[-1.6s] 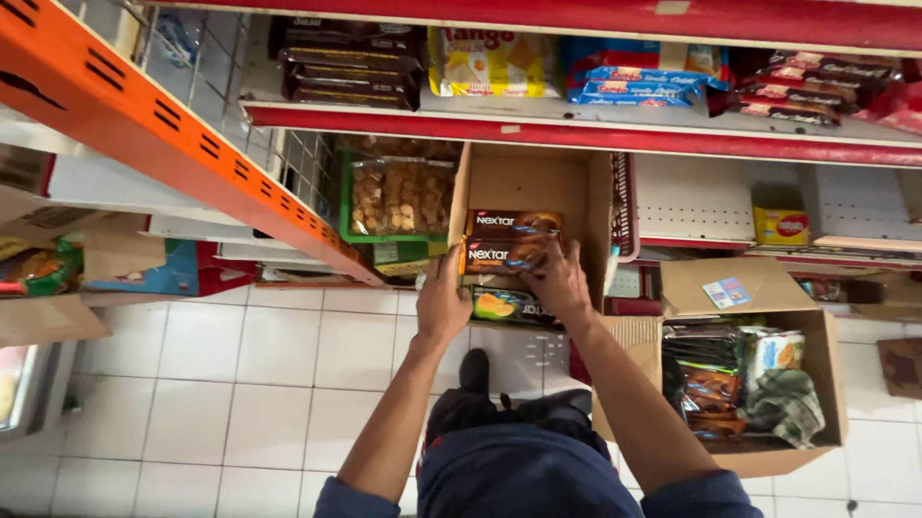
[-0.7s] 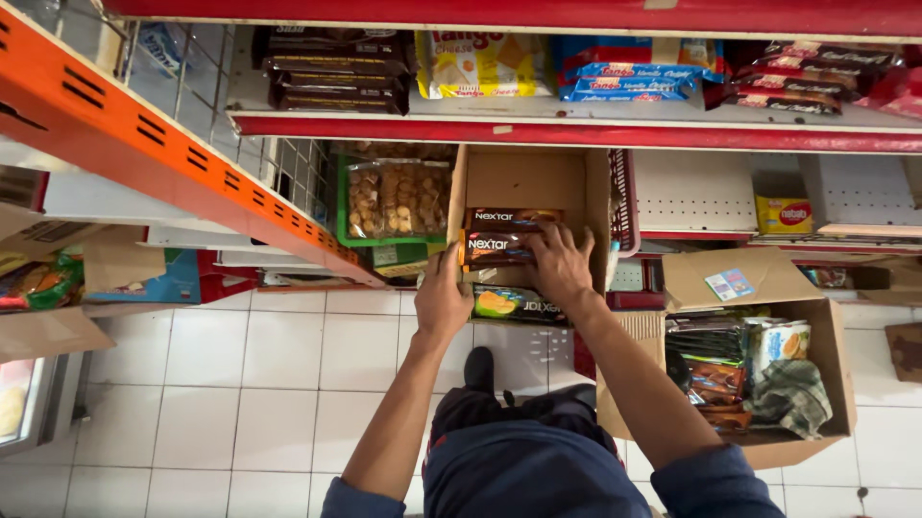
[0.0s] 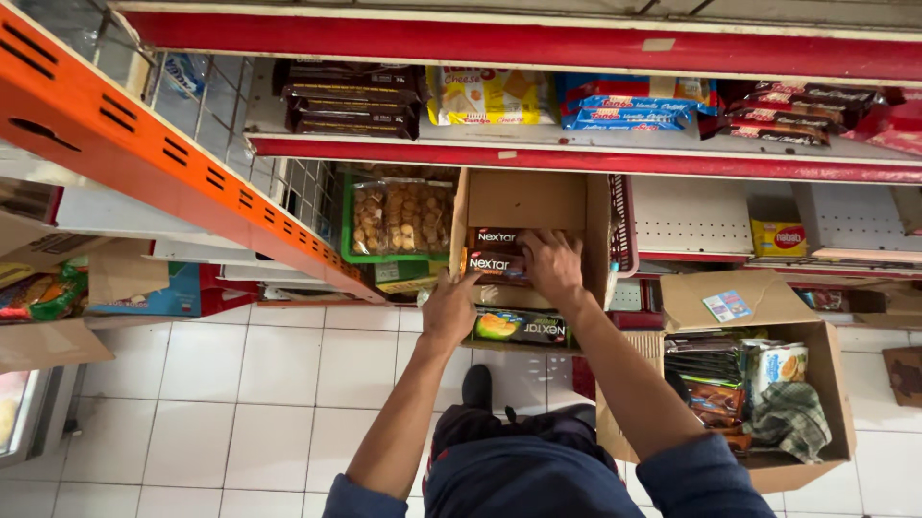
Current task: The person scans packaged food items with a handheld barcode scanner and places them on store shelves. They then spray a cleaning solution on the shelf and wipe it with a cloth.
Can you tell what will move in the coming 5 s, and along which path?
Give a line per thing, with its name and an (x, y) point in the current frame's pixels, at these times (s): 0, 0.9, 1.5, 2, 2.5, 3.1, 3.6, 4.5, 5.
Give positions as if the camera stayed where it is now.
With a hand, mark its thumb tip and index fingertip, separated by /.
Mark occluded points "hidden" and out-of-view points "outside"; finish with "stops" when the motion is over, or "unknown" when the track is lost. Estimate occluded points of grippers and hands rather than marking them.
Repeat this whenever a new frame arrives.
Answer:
black handheld barcode scanner: hidden hidden hidden hidden hidden hidden (628, 412) (714, 443) (765, 449)
brown Nextar brownie pack: (507, 268) (507, 273) (511, 264) (511, 260) (520, 250) stops
brown Nextar brownie pack: (715, 403) (715, 403) (715, 403) (715, 403) (715, 403) (715, 403) (715, 403) (715, 403) (732, 391)
left hand: (463, 299)/(479, 271) (462, 295)/(475, 273) (463, 298)/(471, 270) (461, 300)/(464, 269) (460, 290)/(460, 256) (556, 308)/(560, 300) (647, 411)/(652, 409) (639, 396)/(655, 373) (698, 386)/(694, 374)
right hand: (523, 249)/(521, 242) (518, 254)/(516, 247) (504, 287)/(500, 244) (512, 281)/(504, 241) (489, 328)/(497, 293) (538, 342)/(553, 310) (615, 418)/(646, 400) (701, 455)/(705, 450) (742, 445)/(743, 443)

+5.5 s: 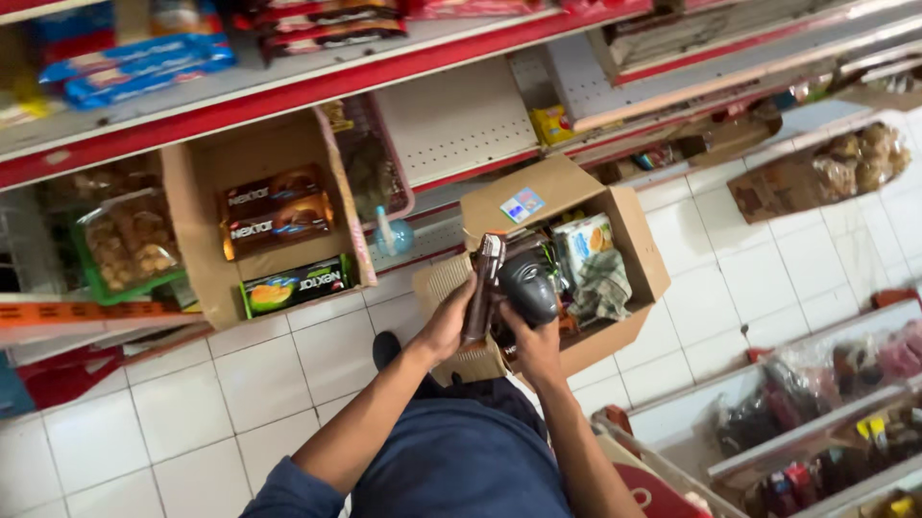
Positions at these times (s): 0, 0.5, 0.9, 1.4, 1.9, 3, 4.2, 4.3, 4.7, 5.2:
black handheld barcode scanner: (529, 292) (473, 308) (408, 309) (353, 279) (302, 259) (358, 245) stops
brown Nextar brownie pack: (483, 288) (407, 301) (316, 316) (207, 302) (176, 283) (276, 241) (312, 235) (314, 233) (309, 227) (293, 233)
left hand: (475, 271)/(506, 278) (427, 310)/(419, 272) (348, 325)/(345, 283) (249, 303)/(242, 277) (227, 303)/(230, 280) (266, 255)/(255, 244) (317, 246)/(315, 236) (317, 245)/(313, 231) (318, 251)/(310, 219) (315, 251)/(304, 217)
right hand: (504, 308)/(510, 293) (462, 333)/(471, 306) (398, 336)/(411, 308) (328, 294)/(340, 274) (272, 279)/(298, 242) (342, 249)/(347, 240) (348, 235)/(345, 240) stops

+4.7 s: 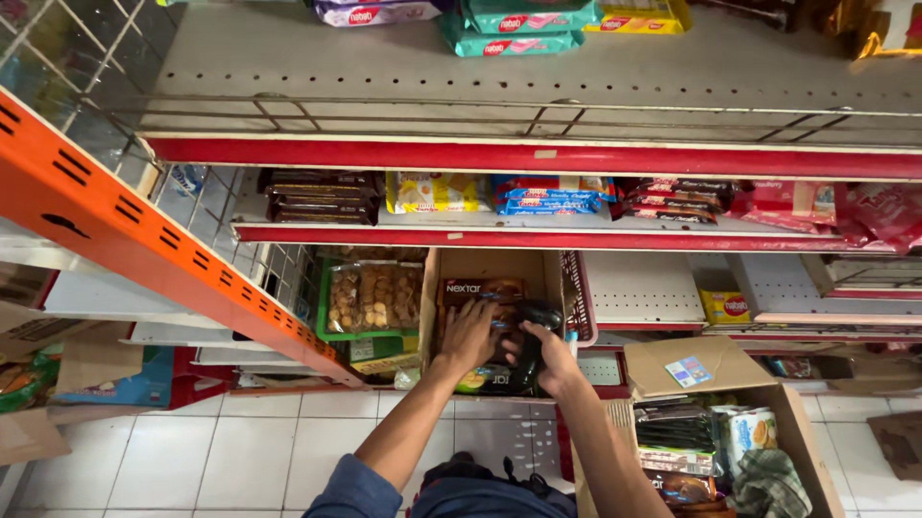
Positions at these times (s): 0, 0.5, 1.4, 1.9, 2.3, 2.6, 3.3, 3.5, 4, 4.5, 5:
black handheld barcode scanner: (534, 331) (545, 331) (646, 487) (668, 492) (677, 490) (676, 481) (685, 472) (688, 471) (735, 460) (761, 453) (694, 449)
brown Nextar brownie pack: (490, 312) (483, 316) (460, 314) stops
brown Nextar brownie pack: (610, 454) (610, 454) (610, 454) (610, 454) (610, 454) (610, 454) (610, 454) (611, 435) (654, 421) (654, 415) (598, 425)
left hand: (493, 334)/(494, 306) (500, 333)/(502, 303) (600, 442)/(604, 435) (613, 473)/(626, 456) (621, 459)/(625, 449) (619, 471)/(632, 462) (615, 449)/(631, 412) (623, 437)/(626, 420) (683, 391)/(713, 424) (698, 434)/(688, 389) (625, 446)/(620, 399)
right hand: (527, 324)/(520, 325) (537, 324)/(527, 324) (647, 478)/(633, 472) (665, 487)/(655, 480) (672, 484)/(658, 479) (668, 475)/(653, 472) (679, 466)/(666, 461) (679, 468)/(669, 460) (713, 461)/(716, 452) (749, 474)/(754, 447) (690, 480)/(695, 441)

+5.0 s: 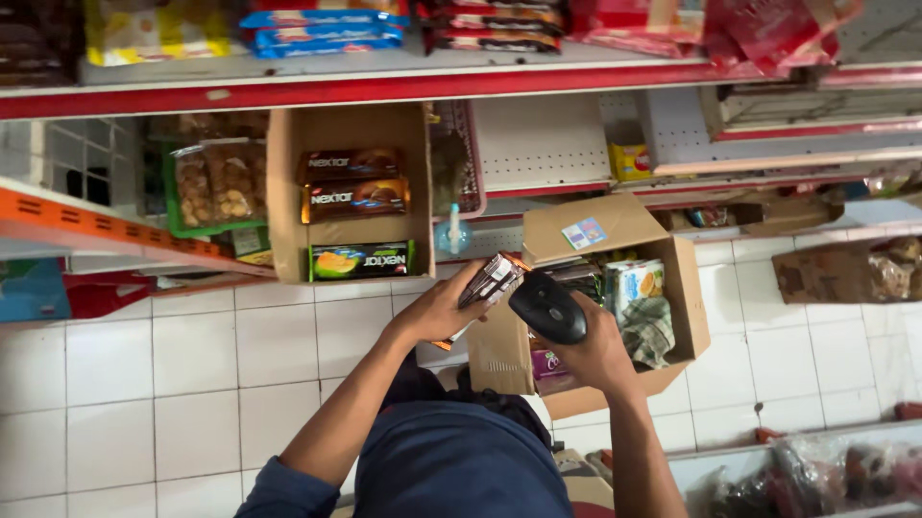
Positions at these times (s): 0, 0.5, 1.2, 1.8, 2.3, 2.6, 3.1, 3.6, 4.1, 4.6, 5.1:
black handheld barcode scanner: (547, 308) (477, 269) (408, 235) (378, 205) (375, 198) (381, 196) (386, 231) (371, 234) stops
brown Nextar brownie pack: (351, 163) (351, 163) (351, 163) (351, 163) (351, 163) (351, 163) (351, 163) (351, 163) (347, 119) stops
brown Nextar brownie pack: (354, 199) (354, 199) (354, 199) (354, 199) (354, 199) (354, 199) (354, 199) (354, 199) (350, 155) stops
brown Nextar brownie pack: (486, 289) (423, 282) (343, 235) (333, 207) (350, 205) (353, 202) (352, 207) (351, 204) (360, 191) stops
left hand: (488, 306)/(492, 263) (394, 310)/(416, 272) (271, 247)/(274, 217) (267, 220)/(266, 210) (314, 208)/(302, 224) (313, 209)/(302, 216) (354, 227)/(355, 205) (353, 227)/(356, 200) (371, 212)/(369, 183) (369, 223)/(362, 215) (360, 221)/(358, 188)
right hand: (537, 335)/(550, 301) (451, 280)/(460, 264) (377, 247)/(390, 236) (361, 223)/(378, 227) (360, 200)/(373, 208) (367, 197)/(373, 200) (376, 247)/(392, 251) (364, 256)/(383, 244) (362, 262)/(379, 250) stops

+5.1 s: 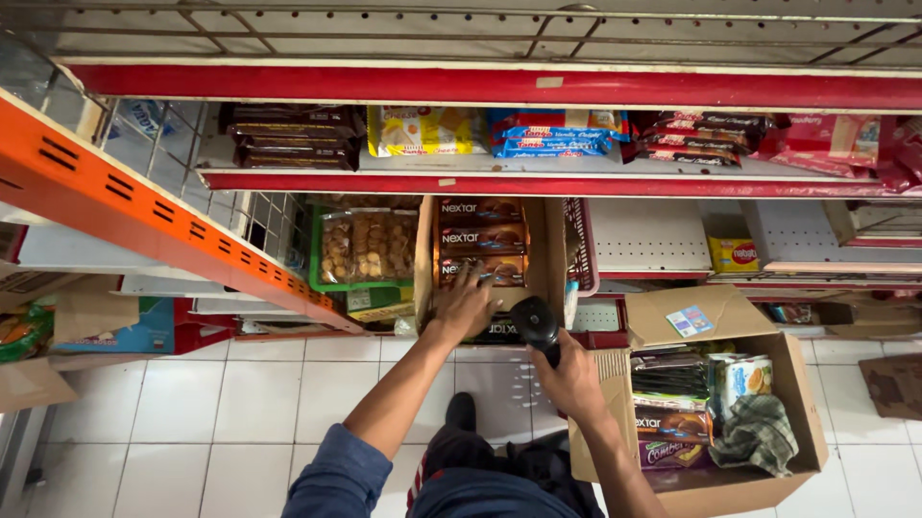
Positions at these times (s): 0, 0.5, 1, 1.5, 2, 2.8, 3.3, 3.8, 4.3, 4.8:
black handheld barcode scanner: (536, 325) (532, 326) (537, 331) (599, 331) (656, 411) (716, 409) (744, 386) (772, 402) (749, 405) (751, 403)
brown Nextar brownie pack: (480, 209) (476, 210) (481, 219) (469, 208) (457, 196) stops
brown Nextar brownie pack: (481, 237) (479, 239) (485, 238) (462, 209) stops
brown Nextar brownie pack: (483, 269) (480, 271) (487, 271) (455, 237) stops
brown Nextar brownie pack: (673, 423) (673, 423) (673, 423) (673, 423) (673, 423) (715, 341) (760, 351) (798, 367) (779, 361) (758, 384)
green checkered cloth: (753, 433) (753, 433) (753, 433) (753, 433) (753, 433) (753, 433) (788, 345) (751, 370) (698, 379) (665, 402)
left hand: (500, 304)/(494, 273) (498, 307)/(496, 278) (512, 305)/(508, 280) (550, 307)/(553, 305) (641, 373)/(644, 363) (650, 372)/(643, 334) (673, 357)/(674, 332) (700, 354)/(707, 358) (692, 356)/(693, 339) (674, 395)/(681, 376)
right hand: (535, 345)/(543, 334) (528, 348)/(540, 333) (536, 355)/(549, 339) (580, 336)/(581, 330) (644, 406)/(638, 405) (703, 405)/(700, 404) (731, 399)/(748, 388) (748, 406)/(752, 395) (733, 416)/(745, 402) (757, 434)/(755, 404)

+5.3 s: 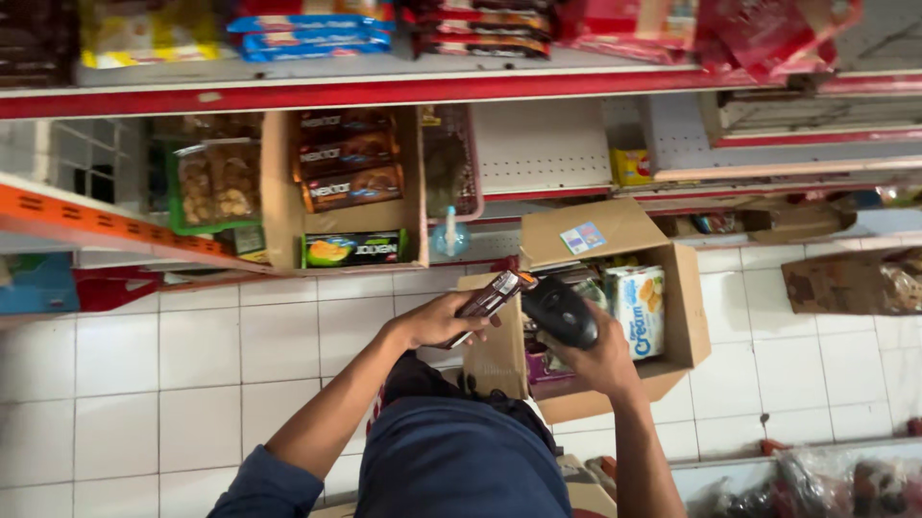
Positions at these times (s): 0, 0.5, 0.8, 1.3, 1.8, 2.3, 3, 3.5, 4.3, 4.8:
black handheld barcode scanner: (559, 312) (473, 252) (434, 218) (411, 216) (398, 209) (392, 211) (397, 213) (399, 219) (525, 318) (568, 344)
brown Nextar brownie pack: (487, 299) (423, 271) (387, 226) (384, 185) (402, 183) (404, 182) (404, 181) (395, 186) (327, 132) (327, 132)
left hand: (488, 323)/(502, 302) (399, 299)/(413, 246) (347, 247)/(350, 222) (342, 202)/(358, 174) (365, 193)/(378, 162) (371, 193)/(384, 161) (360, 181)/(378, 161) (363, 193)/(377, 175) (479, 302)/(487, 296) (531, 322)/(550, 308)
right hand: (550, 340)/(567, 307) (444, 266)/(454, 248) (410, 231)/(416, 219) (392, 235)/(395, 232) (384, 228)/(392, 224) (379, 227)/(391, 224) (385, 227)/(394, 227) (385, 233)/(391, 233) (513, 307)/(511, 306) (559, 336)/(553, 337)

